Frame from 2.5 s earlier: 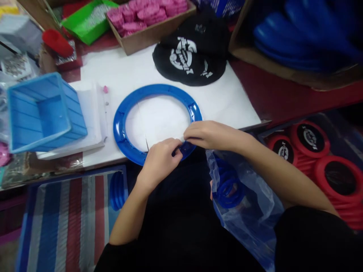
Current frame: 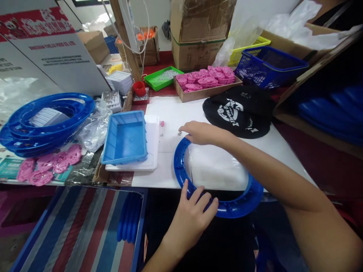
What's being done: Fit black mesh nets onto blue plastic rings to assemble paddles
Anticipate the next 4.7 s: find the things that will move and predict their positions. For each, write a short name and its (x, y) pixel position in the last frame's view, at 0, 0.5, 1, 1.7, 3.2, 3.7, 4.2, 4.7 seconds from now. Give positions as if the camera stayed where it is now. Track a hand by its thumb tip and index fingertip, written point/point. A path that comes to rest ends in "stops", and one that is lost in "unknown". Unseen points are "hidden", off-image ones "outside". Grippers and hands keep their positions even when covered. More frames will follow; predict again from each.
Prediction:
black mesh net with white logo: (234, 114) (246, 96) (238, 116) (221, 157) (217, 176) (209, 179) (214, 174) (212, 176)
left hand: (207, 208)/(217, 201) (206, 210)/(218, 203) (221, 208)/(216, 175) (224, 147)/(220, 148) (202, 163)/(204, 161) (198, 162)/(206, 163) (208, 177)/(213, 171) (199, 147)/(202, 149)
right hand: (188, 136)/(180, 133) (254, 93)/(250, 94) unknown

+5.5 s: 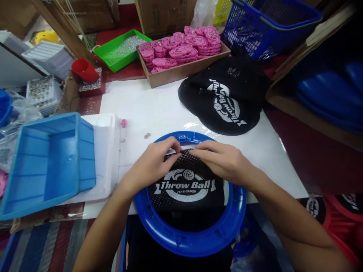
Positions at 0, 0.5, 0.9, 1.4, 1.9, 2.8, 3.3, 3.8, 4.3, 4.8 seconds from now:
black mesh net with white logo: (187, 186) (186, 178) (188, 177) (188, 180) (188, 174) (184, 175) stops
left hand: (179, 153)/(180, 154) (174, 143)/(177, 145) (174, 143)/(179, 144) (176, 164)/(178, 168) (185, 169)/(188, 171) (168, 147)/(175, 145) (167, 145)/(175, 143) (166, 144)/(174, 141) stops
right hand: (200, 155)/(189, 157) (196, 147)/(185, 145) (195, 142)/(191, 142) (202, 155)/(197, 162) (202, 154)/(189, 154) (195, 143)/(183, 143) (195, 143)/(179, 140) (196, 142)/(180, 138) stops

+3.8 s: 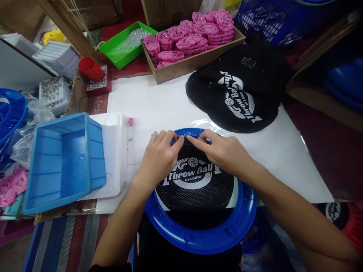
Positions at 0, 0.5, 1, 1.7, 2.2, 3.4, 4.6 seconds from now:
blue plastic ring: (200, 190) (200, 189) (201, 189) (196, 168) (194, 165) (196, 170) (197, 167)
black mesh net with white logo: (194, 176) (193, 175) (194, 175) (191, 159) (192, 164) (193, 174) (194, 177)
left hand: (173, 143)/(181, 139) (173, 142)/(181, 137) (173, 141)/(181, 137) (173, 132)/(180, 125) (192, 196)/(195, 188) (197, 204)/(198, 195) (186, 213)/(193, 220)
right hand: (206, 141)/(188, 136) (205, 140)/(189, 135) (206, 140)/(189, 135) (201, 128)/(188, 123) (212, 198)/(202, 193) (206, 206)/(197, 202) (207, 216)/(196, 218)

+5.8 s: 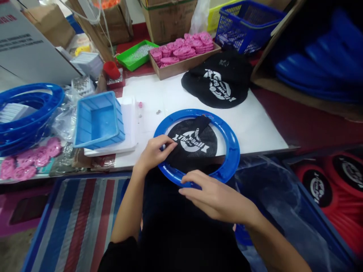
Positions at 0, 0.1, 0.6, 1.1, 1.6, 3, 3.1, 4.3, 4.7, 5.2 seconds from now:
blue plastic ring: (197, 149) (193, 149) (191, 150) (189, 146) (189, 146) (188, 148) (189, 148) (183, 135) stops
black mesh net with white logo: (191, 144) (189, 143) (186, 146) (184, 139) (184, 139) (183, 139) (183, 139) (183, 129) stops
left hand: (175, 143)/(173, 148) (176, 140)/(176, 140) (169, 124)/(171, 127) (169, 118)/(169, 117) (168, 116)/(169, 116) (167, 117)/(169, 117) (167, 117)/(170, 117) (180, 126)/(180, 126) (189, 147)/(191, 149) (195, 152)/(196, 148)
right hand: (191, 195)/(180, 196) (192, 171)/(183, 172) (177, 123)/(176, 125) (176, 114)/(174, 116) (178, 113)/(172, 116) (179, 114)/(170, 117) (180, 114)/(170, 117) (180, 102)/(173, 103) (206, 138)/(197, 138) (202, 148)/(196, 149)

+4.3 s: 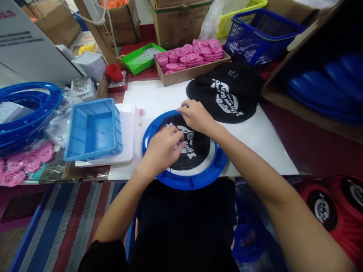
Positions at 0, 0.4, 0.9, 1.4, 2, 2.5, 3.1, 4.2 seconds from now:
blue plastic ring: (185, 150) (184, 150) (185, 152) (186, 149) (188, 148) (188, 150) (188, 150) (190, 168)
black mesh net with white logo: (185, 144) (182, 143) (183, 145) (184, 144) (186, 145) (186, 146) (187, 146) (189, 161)
left hand: (183, 142)/(182, 141) (190, 164)/(192, 167) (197, 173)/(198, 168) (193, 178)/(200, 177) (193, 179)/(198, 181) (194, 179)/(197, 180) (194, 179)/(199, 180) (186, 191)/(188, 188)
right hand: (184, 113)/(176, 113) (209, 160)/(200, 159) (204, 169)/(198, 171) (203, 174)/(200, 178) (206, 176)/(201, 180) (205, 176)/(202, 180) (206, 176)/(201, 180) (234, 166)/(229, 154)

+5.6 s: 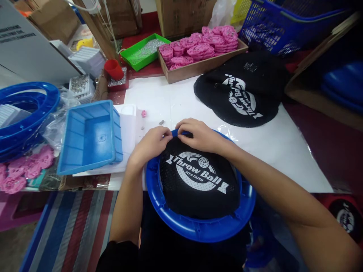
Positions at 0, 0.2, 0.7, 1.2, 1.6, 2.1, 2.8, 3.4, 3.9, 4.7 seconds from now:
left hand: (170, 136)/(171, 140) (170, 136)/(172, 140) (170, 136)/(172, 140) (171, 136)/(172, 141) (170, 137)/(172, 141) (170, 136)/(172, 140) (173, 136)/(174, 139) (188, 134)/(190, 136) (186, 131)/(185, 133) (187, 131)/(186, 134)
right hand: (179, 136)/(179, 139) (180, 136)/(179, 139) (182, 131)/(179, 138) (182, 131)/(180, 138) (183, 132)/(181, 138) (186, 131)/(182, 136) (185, 131)/(185, 138) (195, 133)/(192, 135) (192, 131)/(192, 134) (197, 131)/(194, 134)

